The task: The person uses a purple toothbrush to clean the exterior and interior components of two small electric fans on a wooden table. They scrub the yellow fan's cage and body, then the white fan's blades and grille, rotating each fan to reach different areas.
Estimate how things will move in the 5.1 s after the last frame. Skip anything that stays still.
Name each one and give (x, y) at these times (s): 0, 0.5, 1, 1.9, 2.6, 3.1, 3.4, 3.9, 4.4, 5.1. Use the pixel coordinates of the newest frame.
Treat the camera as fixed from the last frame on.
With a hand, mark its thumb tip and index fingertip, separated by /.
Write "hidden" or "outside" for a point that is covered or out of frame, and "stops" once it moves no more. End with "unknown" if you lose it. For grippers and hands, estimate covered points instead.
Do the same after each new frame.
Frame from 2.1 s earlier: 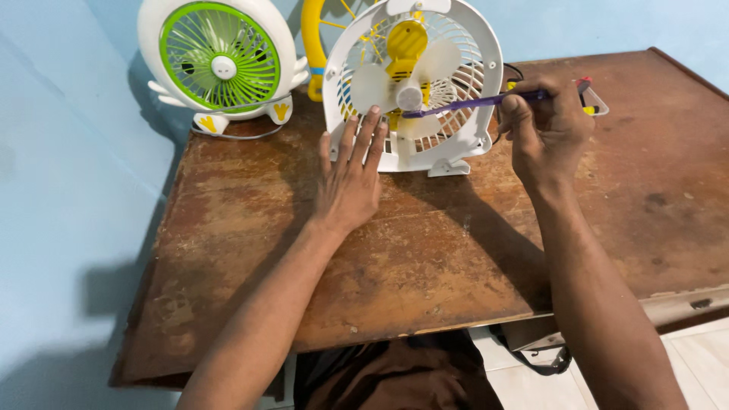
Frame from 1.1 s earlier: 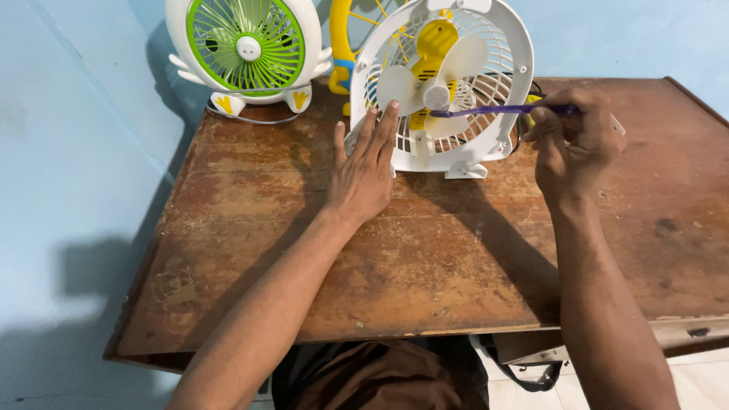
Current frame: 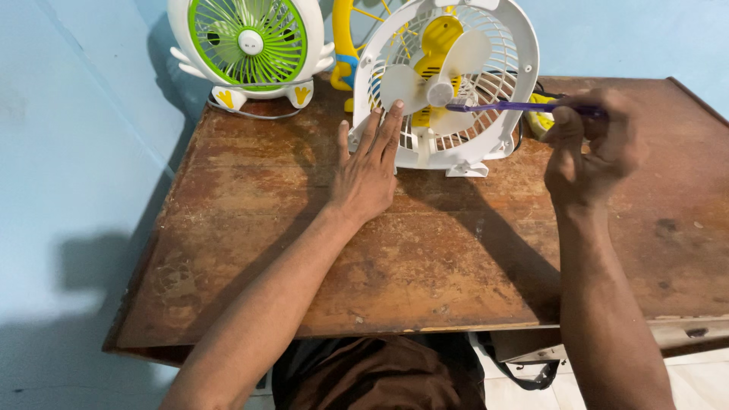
purple toothbrush: (524, 106) (513, 109) (529, 106) (514, 110) (515, 110) (496, 112) (500, 110) stops
right hand: (566, 100)/(576, 96) (543, 108)/(563, 101) (574, 105)/(585, 103) (543, 110)/(560, 108) (547, 111)/(563, 106) (524, 115)/(543, 117) (533, 108)/(547, 112) (534, 103)/(546, 109) stops

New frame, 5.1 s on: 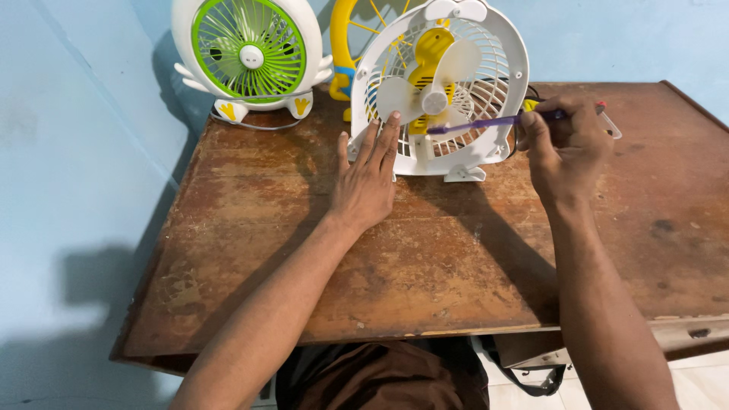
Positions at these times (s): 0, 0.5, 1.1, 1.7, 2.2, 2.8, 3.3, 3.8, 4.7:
purple toothbrush: (499, 121) (510, 114) (513, 112) (517, 117) (520, 113) (522, 114) (524, 115) (526, 120) (527, 121)
right hand: (530, 110)/(542, 113) (541, 106)/(555, 109) (553, 102)/(563, 105) (559, 101)/(568, 105) (567, 101)/(575, 109) stops

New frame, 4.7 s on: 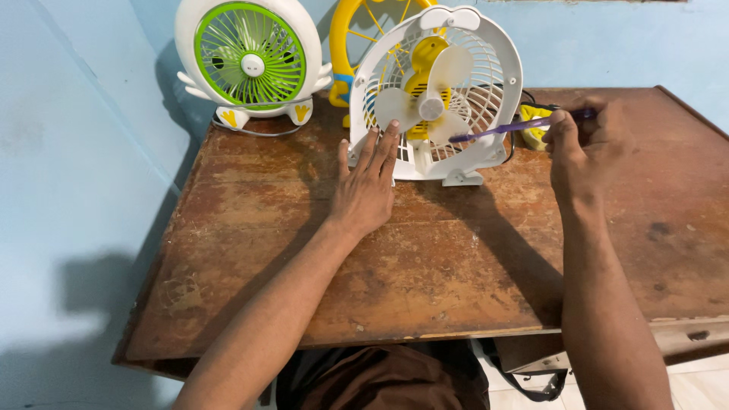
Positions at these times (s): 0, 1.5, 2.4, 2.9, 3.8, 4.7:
purple toothbrush: (523, 125) (520, 125) (517, 118) (512, 126) (506, 122) (507, 118)
right hand: (565, 105)/(572, 114) (562, 107)/(566, 112) (561, 105)/(566, 108) (549, 109)/(556, 114) (544, 109)/(548, 110) (546, 107)/(552, 107)

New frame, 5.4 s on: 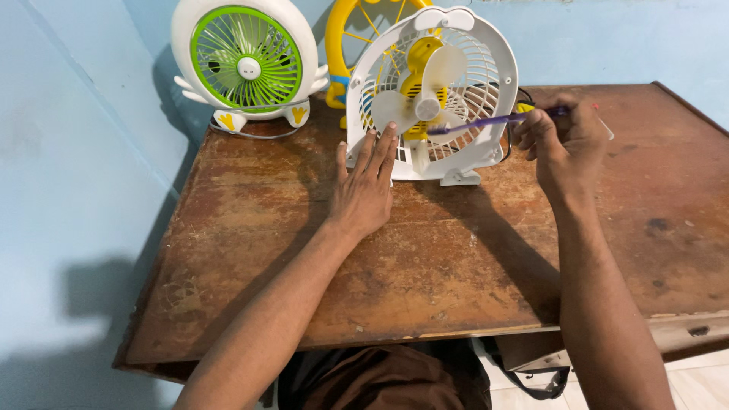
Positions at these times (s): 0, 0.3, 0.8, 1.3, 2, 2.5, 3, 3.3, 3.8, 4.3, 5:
purple toothbrush: (499, 120) (492, 127) (494, 115) (503, 110) (495, 115) (501, 115) (492, 114) (494, 117) (487, 111) (487, 121) (498, 118)
left hand: (384, 188)/(391, 138) (382, 188)/(392, 137) (384, 192)/(396, 141) (386, 194)/(401, 145) (388, 195)/(403, 146) (390, 196)/(404, 146) (390, 196)/(406, 149) (391, 196)/(407, 153) (390, 196)/(408, 153) (388, 194)/(403, 147) (389, 189)/(399, 138)
right hand: (536, 109)/(543, 108) (524, 116)/(530, 115) (531, 112)/(537, 111) (553, 101)/(553, 103) (532, 113)/(537, 109) (539, 111)/(542, 108) (537, 105)/(538, 105) (542, 105)/(540, 106) (534, 105)/(530, 106) (528, 112)/(530, 113) (536, 109)/(538, 114)

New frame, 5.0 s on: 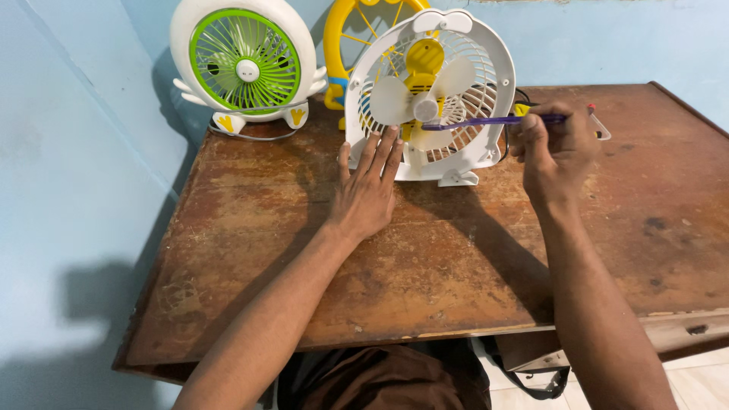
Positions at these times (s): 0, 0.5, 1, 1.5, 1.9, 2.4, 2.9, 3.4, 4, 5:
purple toothbrush: (494, 121) (486, 122) (492, 123) (490, 122) (475, 124) (472, 128) (478, 124) (476, 130) (480, 127) (488, 127)
left hand: (387, 191)/(397, 141) (389, 192)/(397, 140) (389, 190)/(396, 139) (389, 191)/(396, 138) (388, 191)/(397, 139) (388, 191)/(397, 139) (386, 191)/(396, 142) (391, 194)/(400, 142) (388, 199)/(394, 154) (387, 197)/(394, 156)
right hand: (532, 112)/(534, 116) (519, 117)/(527, 118) (529, 114)/(533, 115) (522, 117)/(530, 116) (503, 123)/(508, 121) (501, 125)/(508, 124) (506, 121)/(512, 119) (504, 121)/(509, 118) (515, 120)/(519, 120) (527, 117)/(532, 122)

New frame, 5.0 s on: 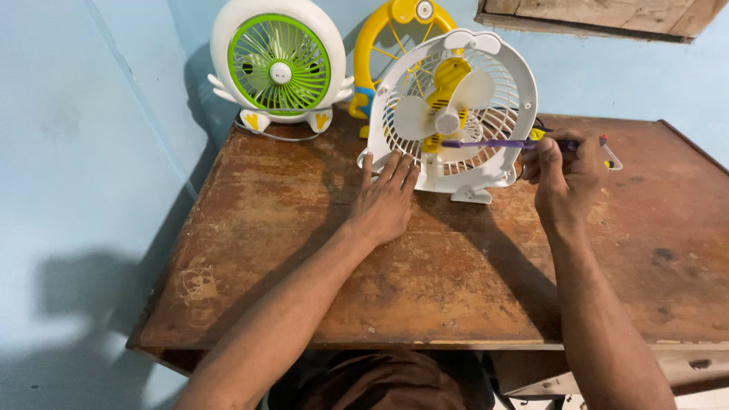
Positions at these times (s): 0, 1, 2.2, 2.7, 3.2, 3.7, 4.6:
left hand: (403, 204)/(414, 164) (403, 196)/(413, 149) (403, 195)/(416, 145) (401, 194)/(415, 146) (401, 196)/(415, 148) stops
right hand: (548, 136)/(552, 142) (553, 136)/(554, 145) (542, 138)/(547, 146) (553, 137)/(555, 143) (546, 137)/(550, 144) (533, 139)/(540, 147) (526, 137)/(534, 138)

